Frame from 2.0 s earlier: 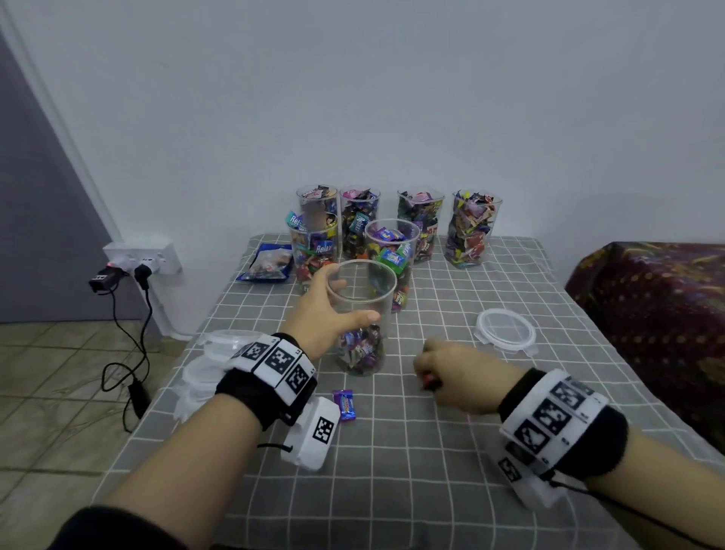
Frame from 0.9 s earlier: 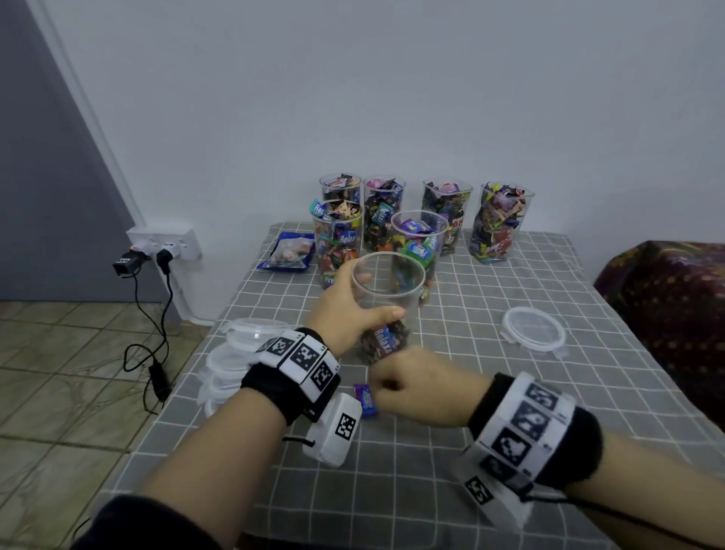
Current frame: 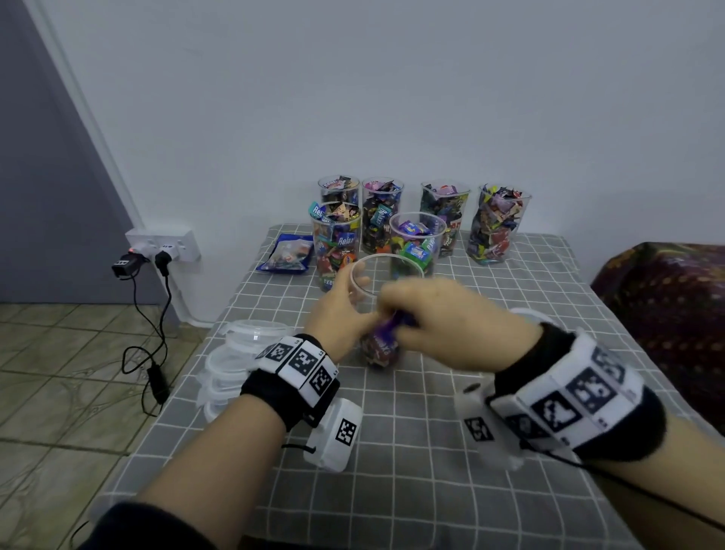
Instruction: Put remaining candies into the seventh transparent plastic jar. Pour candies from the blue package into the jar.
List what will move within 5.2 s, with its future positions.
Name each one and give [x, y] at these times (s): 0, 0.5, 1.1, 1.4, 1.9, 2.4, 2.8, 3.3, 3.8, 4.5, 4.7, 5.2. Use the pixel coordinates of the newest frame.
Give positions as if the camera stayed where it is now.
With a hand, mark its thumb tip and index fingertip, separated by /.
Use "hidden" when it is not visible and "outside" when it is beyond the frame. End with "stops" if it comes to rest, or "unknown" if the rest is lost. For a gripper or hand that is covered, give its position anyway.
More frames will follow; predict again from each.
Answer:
small blue-purple wrapped candy: [392, 325] [385, 328] [379, 331] [380, 319] hidden hidden hidden [405, 345] hidden hidden hidden hidden
clear plastic jar of mixed candies: [383, 311] [383, 311] [384, 311] [384, 299] [386, 291] [387, 288] [389, 296] [412, 328] [417, 340] stops
blue candy package: [288, 253] [288, 253] [288, 253] [288, 253] [288, 253] [287, 240] [258, 177] [372, 209] [438, 271] [433, 285] [430, 273] [430, 261]
left hand: [405, 313]/[374, 265] [410, 315]/[370, 263] [366, 310]/[361, 271] [299, 221]/[294, 215] [299, 250]/[279, 245] [286, 269]/[286, 236] [279, 192]/[253, 188] [385, 251]/[359, 201] [443, 314]/[433, 249] [451, 229]/[445, 260] [428, 228]/[432, 253] [459, 198]/[440, 179]
right hand: [386, 330]/[382, 321] [380, 270]/[389, 230] [369, 309]/[408, 254] [368, 299]/[404, 245] [371, 296]/[401, 241] [370, 297]/[400, 240] [374, 303]/[404, 245] [400, 332]/[425, 267] [483, 223]/[483, 250] [456, 240]/[473, 270] [463, 233]/[472, 259] [469, 204]/[473, 225]

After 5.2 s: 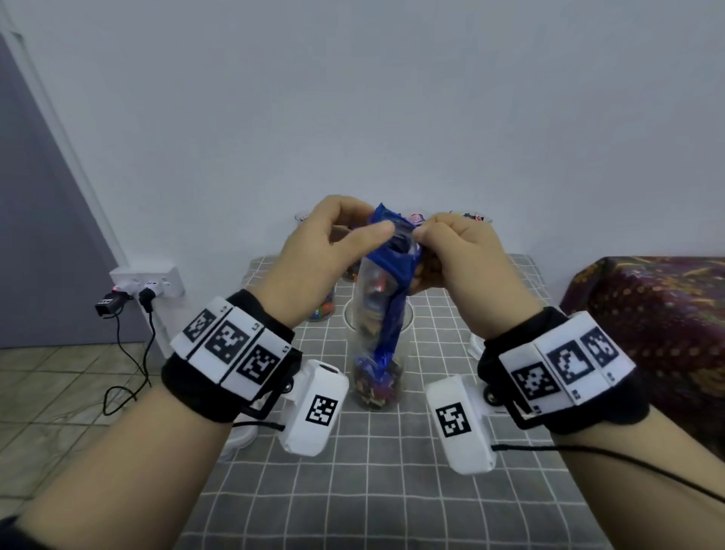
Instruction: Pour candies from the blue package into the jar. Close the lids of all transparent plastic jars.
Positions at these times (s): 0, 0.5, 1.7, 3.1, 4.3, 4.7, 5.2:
blue candy package: [383, 286] [380, 237] [414, 256] [387, 248] [454, 252] [636, 335] outside
left hand: [392, 232]/[381, 215] [405, 224]/[377, 166] [401, 286]/[384, 255] [376, 283]/[375, 257] [427, 346]/[428, 356] [534, 440]/[523, 403] [590, 466]/[570, 425]
right hand: [411, 234]/[413, 253] [437, 216]/[423, 254] [412, 254]/[436, 236] [389, 262]/[389, 251] [464, 270]/[459, 275] [635, 355]/[630, 359] outside

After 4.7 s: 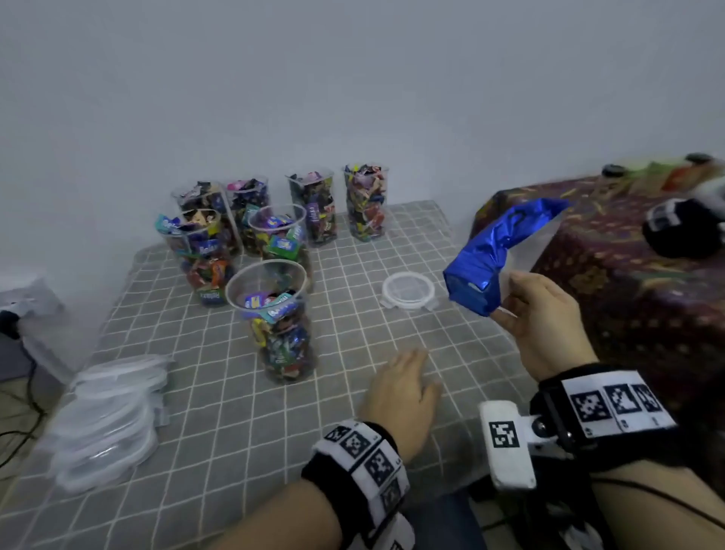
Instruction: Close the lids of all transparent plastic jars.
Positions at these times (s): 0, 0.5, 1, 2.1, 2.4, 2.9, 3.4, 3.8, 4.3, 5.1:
blue candy package: [502, 254] [689, 411] [594, 534] [568, 517] hidden hidden hidden hidden hidden hidden
round translucent snap lid: [408, 290] [408, 290] [408, 290] [408, 290] [408, 290] [394, 298] [265, 270] [256, 280] stops
left hand: [438, 370]/[428, 339] [489, 380]/[473, 348] [489, 379]/[472, 347] [424, 394]/[397, 354] [388, 398]/[364, 370] [378, 416]/[359, 410] [350, 402]/[326, 363] [311, 398]/[279, 364] [305, 323]/[249, 277] [302, 322]/[252, 281]
right hand: [511, 274]/[505, 278] [686, 435]/[684, 432] [660, 543]/outside [407, 254]/[413, 260] [393, 296]/[393, 273] [377, 317]/[383, 274] [264, 299]/[245, 243] [250, 307]/[236, 257] [255, 305]/[239, 250] [242, 309]/[234, 263]

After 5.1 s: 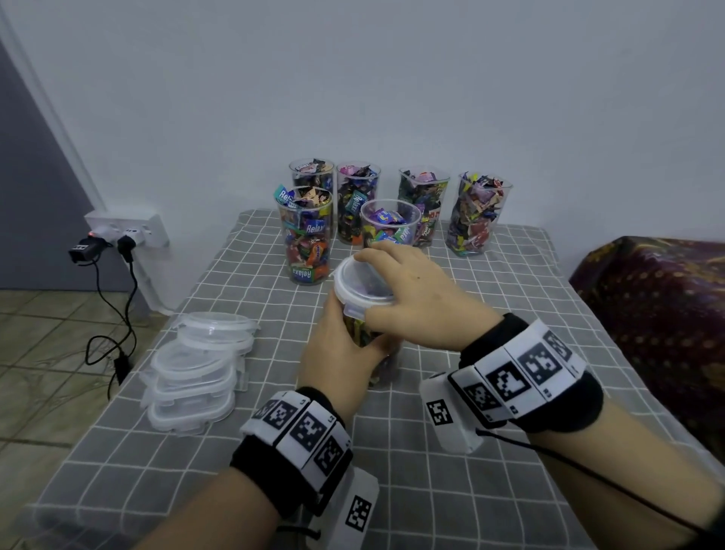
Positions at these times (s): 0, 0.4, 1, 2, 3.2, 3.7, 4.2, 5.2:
clear plastic jar of mixed candies: [369, 327] [369, 328] [378, 333] [378, 327] [561, 307] [566, 301] stops
round translucent snap lid: [367, 284] [367, 284] [377, 288] [383, 278] [584, 262] stops
clear plastic jar with green and purple candies: [390, 229] [390, 229] [390, 229] [390, 229] [390, 229] [390, 229] [388, 245] [391, 296]
round translucent snap lid: [216, 323] [216, 323] [216, 323] [216, 323] [228, 327] [275, 254] [351, 199] [400, 248]
left hand: [404, 335]/[360, 277] [398, 334]/[359, 283] [400, 342]/[373, 288] [402, 337]/[370, 284] [251, 322]/[203, 311] [304, 255]/[251, 263] [371, 208]/[345, 189] [416, 274]/[387, 231]
right hand: [360, 310]/[348, 253] [338, 308]/[351, 253] [340, 283]/[342, 254] [356, 307]/[398, 246] [554, 268]/[615, 260] [479, 242]/[526, 202] [364, 244]/[410, 222] [366, 305]/[400, 256]

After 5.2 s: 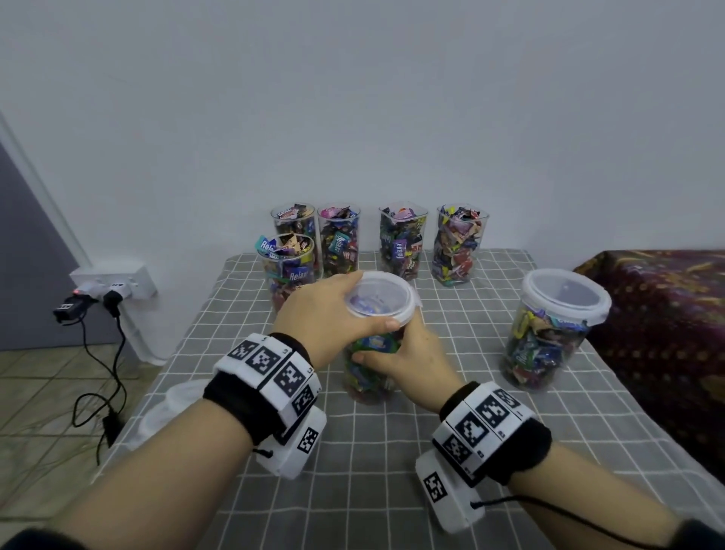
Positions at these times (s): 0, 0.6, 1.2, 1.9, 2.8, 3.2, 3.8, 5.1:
clear plastic jar with green and purple candies: [375, 345] [374, 343] [373, 346] [371, 348] [364, 345] [367, 344] [481, 258] [496, 274]
round translucent snap lid: [379, 297] [373, 298] [375, 300] [369, 304] [361, 303] [365, 301] [486, 230] [505, 237]
clear plastic jar with orange and blue candies: [290, 273] [290, 273] [290, 273] [290, 273] [290, 273] [290, 273] [291, 277] [353, 322]
left hand: [397, 321]/[367, 277] [403, 327]/[356, 271] [406, 329]/[366, 276] [399, 338]/[329, 269] [380, 343]/[359, 298] [373, 345]/[361, 296] [301, 265]/[231, 243] [360, 339]/[344, 291]
right hand: [351, 354]/[383, 299] [418, 317]/[418, 282] [392, 292]/[380, 283] [392, 296]/[380, 281] [352, 287]/[356, 281] [347, 337]/[378, 283] [457, 234]/[528, 232] [340, 322]/[368, 280]

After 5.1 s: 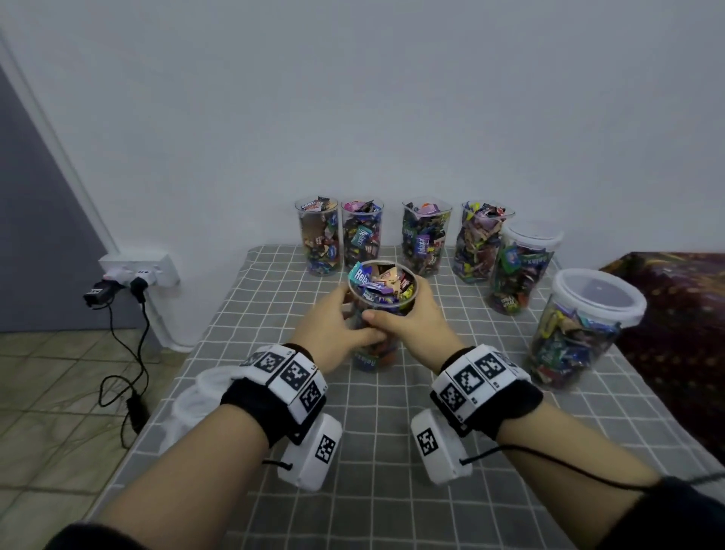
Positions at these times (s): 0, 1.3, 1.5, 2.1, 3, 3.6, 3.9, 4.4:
clear plastic jar with orange and blue candies: [379, 315] [375, 368] [378, 368] [381, 372] [383, 375] [568, 402] [610, 396] [610, 396]
round translucent snap lid: [223, 381] [342, 289] [385, 302] [386, 319] [388, 323] [588, 352] [629, 354] [629, 354]
left hand: [386, 333]/[371, 284] [383, 305]/[340, 247] [414, 316]/[382, 253] [411, 344]/[383, 276] [418, 372]/[376, 271] [473, 371]/[416, 286] [441, 340]/[416, 291] [392, 269]/[368, 246]
right hand: [366, 315]/[395, 275] [356, 363]/[385, 317] [357, 362]/[384, 314] [358, 371]/[414, 285] [358, 387]/[384, 321] [544, 408]/[577, 353] [665, 413]/[713, 346] [453, 257]/[473, 234]

